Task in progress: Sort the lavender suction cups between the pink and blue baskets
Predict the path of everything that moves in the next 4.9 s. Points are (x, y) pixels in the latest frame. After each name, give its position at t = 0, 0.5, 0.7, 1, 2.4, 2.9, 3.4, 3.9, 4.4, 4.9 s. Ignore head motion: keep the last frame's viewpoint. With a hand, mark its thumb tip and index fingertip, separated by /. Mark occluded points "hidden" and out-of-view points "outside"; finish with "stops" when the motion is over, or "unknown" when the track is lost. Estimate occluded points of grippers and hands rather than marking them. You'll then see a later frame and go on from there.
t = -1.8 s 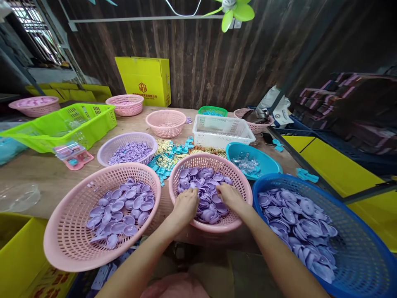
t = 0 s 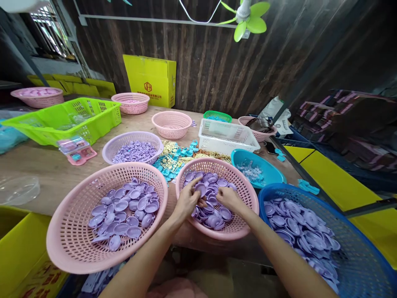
lavender suction cup: (198, 187) (207, 198) (206, 199) (209, 195) (205, 199) hidden hidden hidden hidden hidden
lavender suction cup: hidden hidden hidden hidden hidden hidden hidden (207, 189) (205, 189) (211, 197)
left hand: (203, 192)/(204, 182) (216, 195)/(212, 195) (213, 194)/(210, 196) (211, 194)/(210, 193) (199, 199)/(203, 191) (181, 198)/(183, 185) (219, 206)/(223, 193) (208, 195)/(210, 191) (208, 189)/(209, 195) (222, 194)/(220, 204)
right hand: (219, 195)/(218, 198) (217, 196)/(210, 195) (218, 200)/(212, 200) (220, 197)/(215, 200) (211, 198)/(205, 200) (229, 214)/(224, 211) (221, 196)/(224, 204) (231, 218)/(225, 218) (226, 216)/(225, 217) (224, 198)/(222, 202)

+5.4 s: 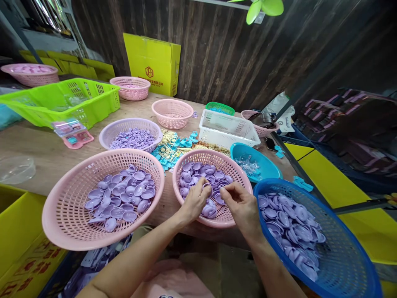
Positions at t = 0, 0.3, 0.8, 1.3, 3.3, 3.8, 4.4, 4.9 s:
left hand: (211, 185)/(210, 191) (212, 187)/(212, 193) (209, 190)/(211, 195) (204, 192)/(207, 194) unknown
right hand: (220, 190)/(221, 195) (215, 189)/(214, 194) (214, 190)/(215, 198) (210, 190)/(212, 197) (244, 196)/(240, 197) (245, 197)/(240, 199) (236, 194)/(234, 196) (230, 193)/(228, 193)

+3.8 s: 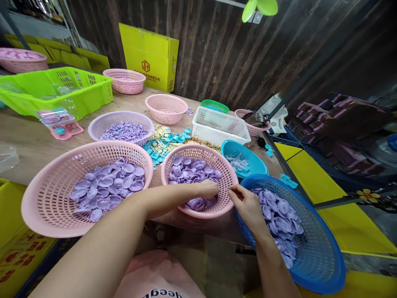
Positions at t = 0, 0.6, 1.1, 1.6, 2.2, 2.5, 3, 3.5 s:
left hand: (206, 190)/(209, 182) (221, 185)/(225, 184) (213, 181)/(220, 178) (209, 183)/(215, 184) (206, 185)/(208, 185) (200, 184)/(203, 184) (147, 171)/(145, 157) (208, 186)/(213, 182)
right hand: (229, 190)/(226, 191) (222, 187)/(221, 189) (217, 186)/(215, 186) (215, 183)/(212, 184) (213, 184)/(210, 189) (208, 182)/(206, 186) (217, 192)/(211, 192) (209, 180)/(209, 184)

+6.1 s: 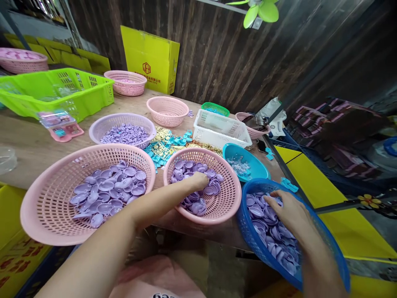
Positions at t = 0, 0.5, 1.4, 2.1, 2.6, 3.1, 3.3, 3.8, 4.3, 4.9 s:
lavender suction cup: hidden hidden hidden (194, 165) (200, 173) (205, 180) (204, 181) (205, 178) (206, 186) (207, 184)
right hand: (265, 195)/(269, 198) (219, 190)/(218, 187) (212, 184)/(208, 185) (202, 188)/(200, 193) (213, 176)/(211, 178) (215, 181)/(211, 180) (216, 182)/(213, 184) (212, 184)/(210, 187) (214, 187)/(211, 190) (213, 187)/(210, 192)

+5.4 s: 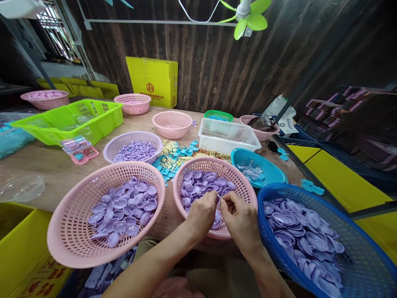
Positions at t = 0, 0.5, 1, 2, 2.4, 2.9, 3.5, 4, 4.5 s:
left hand: (212, 200)/(217, 201) (208, 202)/(213, 203) (145, 193)/(151, 194) (200, 196)/(201, 199) (200, 196)/(198, 196) (214, 196)/(220, 195) (209, 198)/(212, 202) (213, 191)/(218, 193) (208, 202)/(216, 208)
right hand: (224, 199)/(223, 207) (216, 201)/(216, 206) (225, 208)/(224, 211) (222, 221)/(212, 213) (225, 205)/(219, 204) (250, 199)/(242, 198) (228, 206)/(220, 201) (226, 196)/(224, 196) (276, 197)/(275, 192)

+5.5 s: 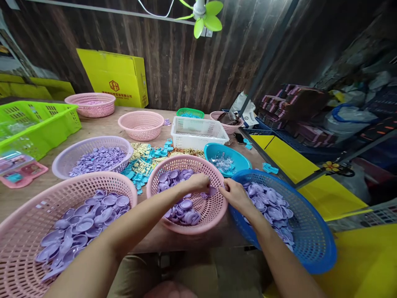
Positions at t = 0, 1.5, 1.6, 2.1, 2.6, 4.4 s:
left hand: (207, 191)/(206, 191) (199, 184)/(195, 186) (198, 183)/(194, 185) (201, 190)/(196, 184) (199, 189)/(201, 188) (210, 181)/(213, 179)
right hand: (221, 188)/(226, 191) (202, 193)/(193, 185) (202, 192)/(195, 185) (200, 184)/(202, 183) unknown

